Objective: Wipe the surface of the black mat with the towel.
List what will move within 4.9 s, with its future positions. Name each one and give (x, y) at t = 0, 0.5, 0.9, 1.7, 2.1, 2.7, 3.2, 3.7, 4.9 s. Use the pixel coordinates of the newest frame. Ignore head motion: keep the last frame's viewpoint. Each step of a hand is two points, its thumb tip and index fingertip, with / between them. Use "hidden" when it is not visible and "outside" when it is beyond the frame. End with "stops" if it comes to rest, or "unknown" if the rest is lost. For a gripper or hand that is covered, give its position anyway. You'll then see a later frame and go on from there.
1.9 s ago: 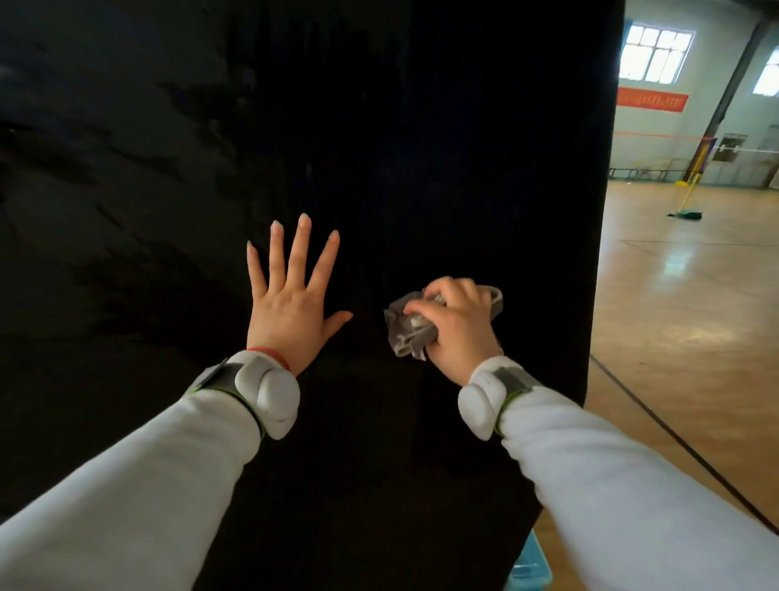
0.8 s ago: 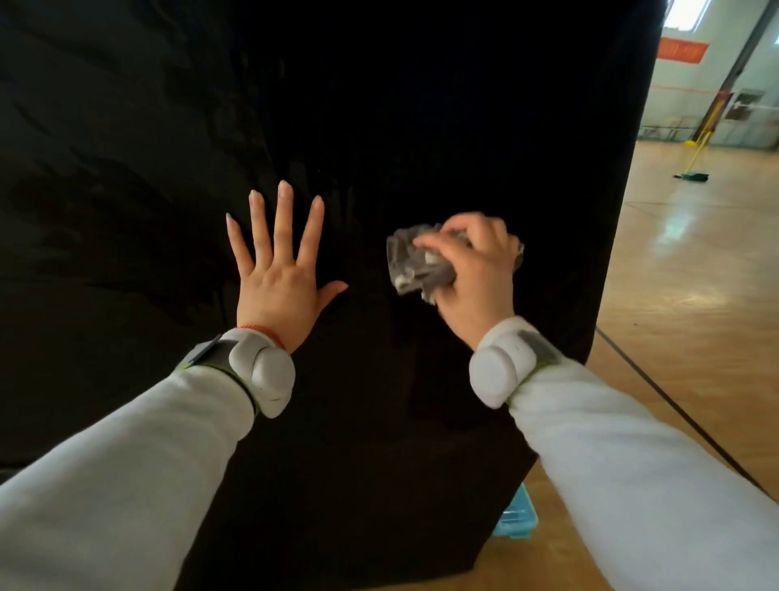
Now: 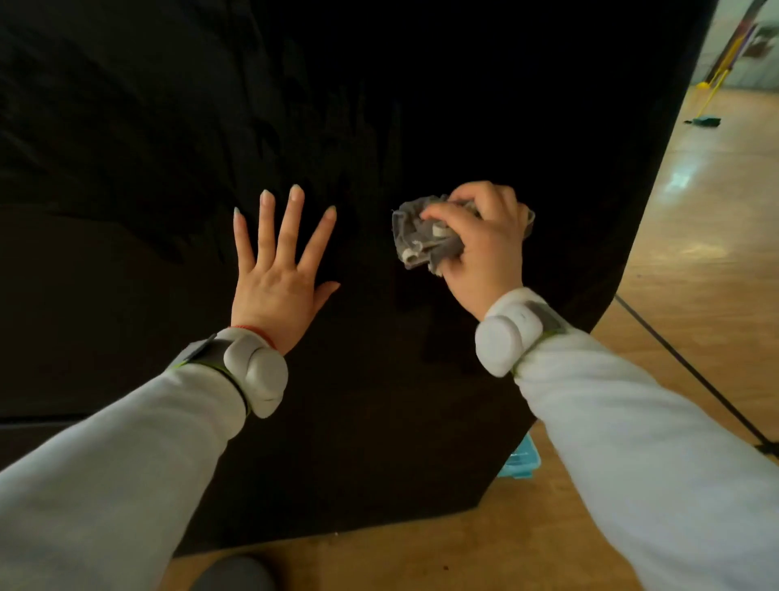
gray towel: (441, 232) (432, 365) (425, 332) (419, 380) (447, 400) (568, 339) (525, 339) (421, 369) (566, 63)
left hand: (329, 280)/(326, 205) (339, 304)/(332, 232) (340, 317)/(335, 248) (342, 323)/(335, 253) (356, 326)/(344, 256) (371, 330)/(366, 259) (371, 324)/(367, 257) (335, 330)/(354, 265) (325, 27)/outside
right hand: (443, 247)/(429, 217) (427, 380)/(416, 364) (428, 341)/(418, 314) (420, 394)/(411, 372) (457, 394)/(440, 376) (581, 350)/(599, 343) (526, 351)/(539, 339) (424, 371)/(444, 352) (579, 22)/outside

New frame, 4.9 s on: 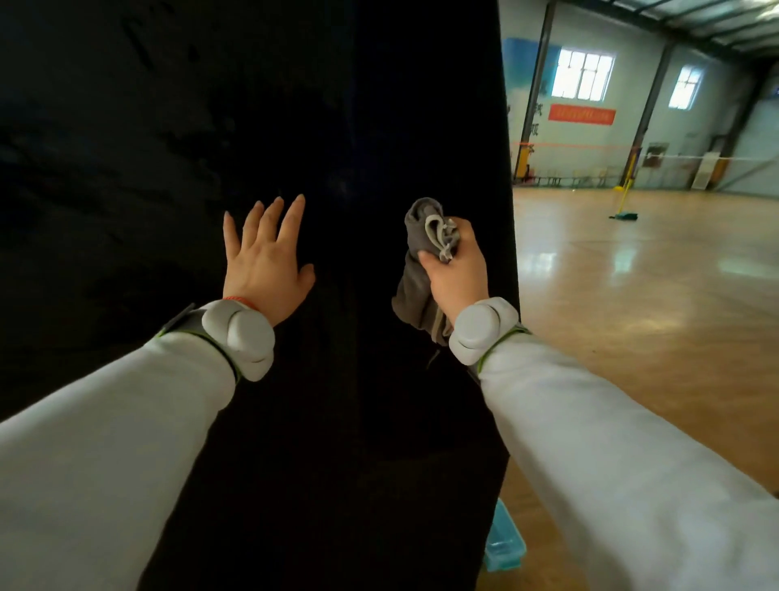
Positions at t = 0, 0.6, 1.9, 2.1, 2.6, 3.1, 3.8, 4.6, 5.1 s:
gray towel: (422, 263) (412, 123) outside (340, 1) outside (354, 104) (354, 124) (349, 133) (335, 108)
left hand: (308, 257)/(294, 186) (273, 110)/outside (255, 38)/outside (256, 40)/outside (259, 60)/outside (261, 76)/outside (268, 97)/outside (264, 113)/(221, 9) (266, 115)/(224, 13)
right hand: (422, 250)/(437, 221) (416, 102)/(429, 66) outside (334, 4)/outside outside (347, 78)/(324, 69) (339, 125)/(322, 127) (341, 125)/(316, 121) (328, 117)/(307, 104)

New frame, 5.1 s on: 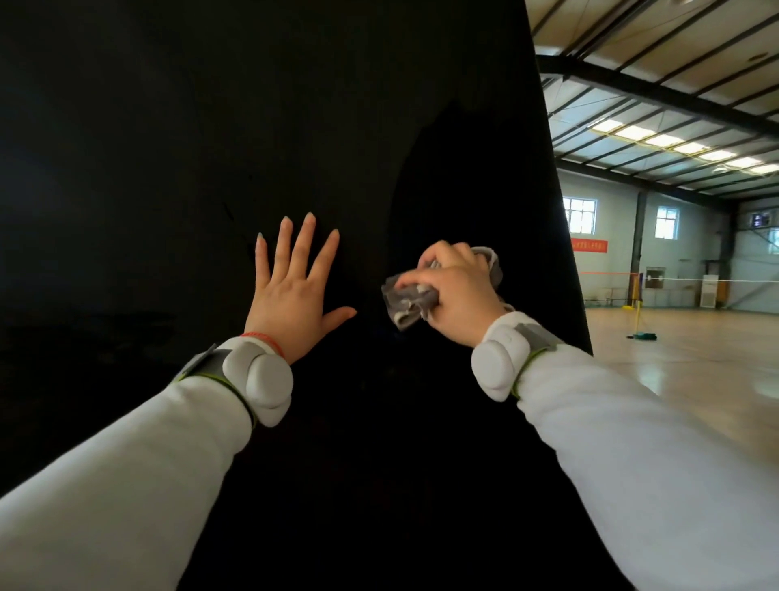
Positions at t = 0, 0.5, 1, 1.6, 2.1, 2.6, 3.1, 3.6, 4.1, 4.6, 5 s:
gray towel: (424, 294) (424, 253) (435, 278) (428, 408) (423, 396) (433, 302) (426, 386) (419, 440) (413, 368) (421, 370) (409, 466)
left hand: (356, 301)/(331, 222) (356, 316)/(331, 234) (351, 337)/(332, 250) (349, 364)/(330, 278) (353, 370)/(334, 290) (349, 383)/(334, 299) (347, 400)/(334, 315) (348, 409)/(334, 325) (345, 419)/(334, 337) (332, 446)/(327, 360) (334, 453)/(326, 367)
right hand: (416, 302)/(396, 290) (422, 264)/(401, 236) (433, 279)/(411, 254) (423, 393)/(402, 375) (413, 411)/(398, 390) (432, 316)/(412, 288) (427, 380)/(405, 362) (412, 462)/(397, 442) (409, 379)/(391, 356) (424, 373)/(405, 346) (404, 498)/(388, 469)

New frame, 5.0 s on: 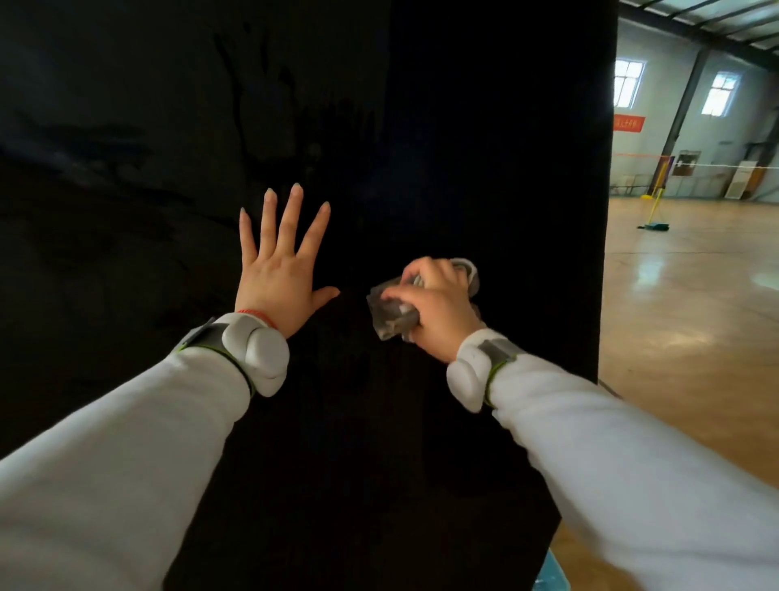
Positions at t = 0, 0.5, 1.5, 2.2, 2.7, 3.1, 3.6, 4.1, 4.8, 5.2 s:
gray towel: (407, 305) (406, 224) (408, 301) (408, 294) (427, 262) (416, 356) (414, 300) (414, 368) (409, 388) (422, 335)
left hand: (334, 292)/(322, 203) (334, 304)/(321, 213) (330, 325)/(324, 238) (327, 335)/(322, 243) (335, 334)/(321, 246) (339, 348)/(317, 271) (339, 357)/(314, 279) (345, 363)/(313, 297) (339, 411)/(325, 344) (336, 407)/(325, 347)
right hand: (400, 332)/(386, 307) (398, 233)/(384, 211) (400, 313)/(391, 289) (403, 315)/(391, 288) (428, 271)/(411, 246) (411, 369)/(399, 345) (414, 317)/(397, 291) (413, 374)/(399, 351) (403, 410)/(395, 380) (424, 352)/(410, 322)

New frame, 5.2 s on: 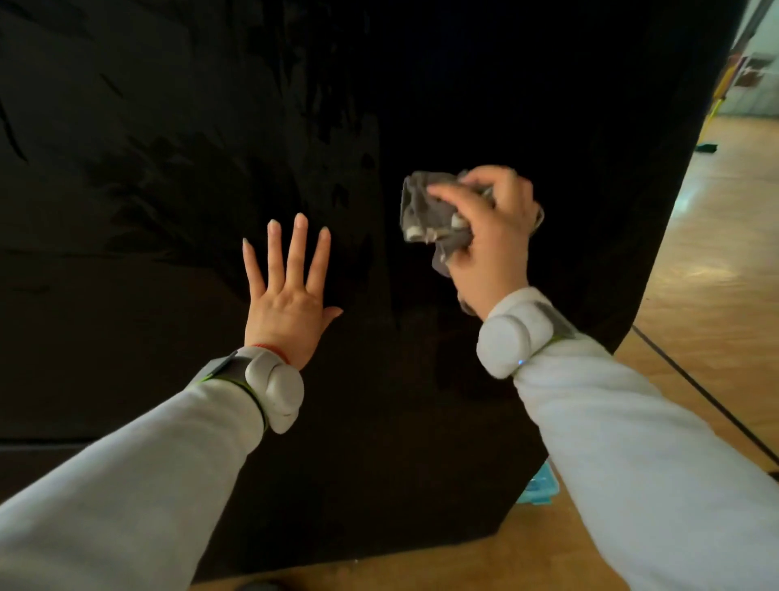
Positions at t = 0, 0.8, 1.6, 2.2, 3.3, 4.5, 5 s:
gray towel: (446, 214) (441, 231) (429, 293) (426, 308) (407, 393) (455, 249) (450, 119)
left hand: (337, 304)/(321, 228) (333, 314)/(323, 240) (334, 338)/(324, 267) (329, 352)/(326, 286) (327, 359)/(325, 300) (317, 242)/(295, 136) (277, 86)/outside
right hand: (447, 236)/(431, 196) (439, 253)/(428, 216) (429, 316)/(417, 284) (424, 326)/(415, 298) (402, 408)/(401, 384) (465, 236)/(472, 193) (463, 84)/(475, 18)

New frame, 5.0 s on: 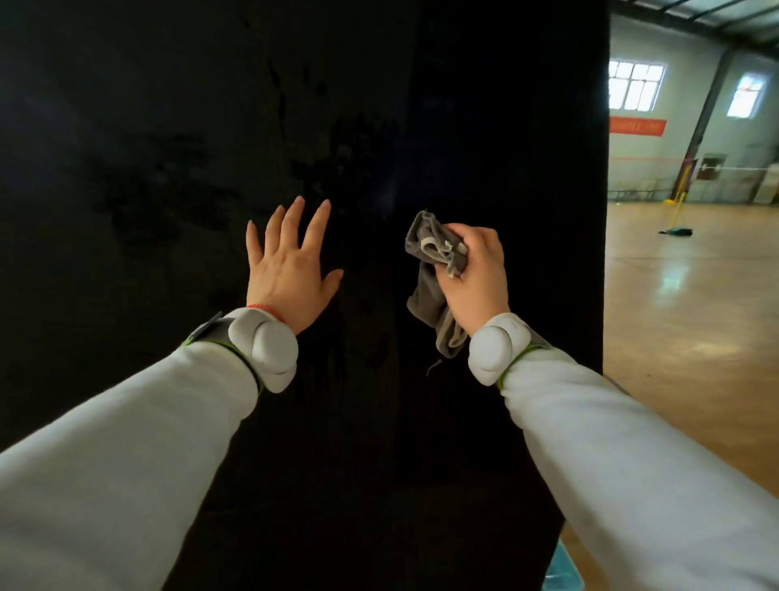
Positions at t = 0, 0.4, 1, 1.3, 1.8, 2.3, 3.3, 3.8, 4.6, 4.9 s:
gray towel: (435, 273) (431, 178) (447, 27) outside (390, 112) outside (374, 132) (378, 74) (369, 145) (371, 251)
left hand: (337, 261)/(319, 190) (320, 160)/(298, 76) (323, 95)/outside (311, 103)/(288, 3) (309, 113)/(279, 18) (308, 117)/(274, 25) (300, 138)/(276, 62) (301, 145)/(273, 69) (302, 177)/(275, 103) (303, 205)/(279, 135)
right hand: (440, 256)/(443, 225) (437, 152)/(444, 113) outside outside (384, 121)/(362, 107) outside (362, 140)/(339, 128) (375, 101)/(351, 58) (365, 166)/(344, 138) (363, 255)/(343, 244)

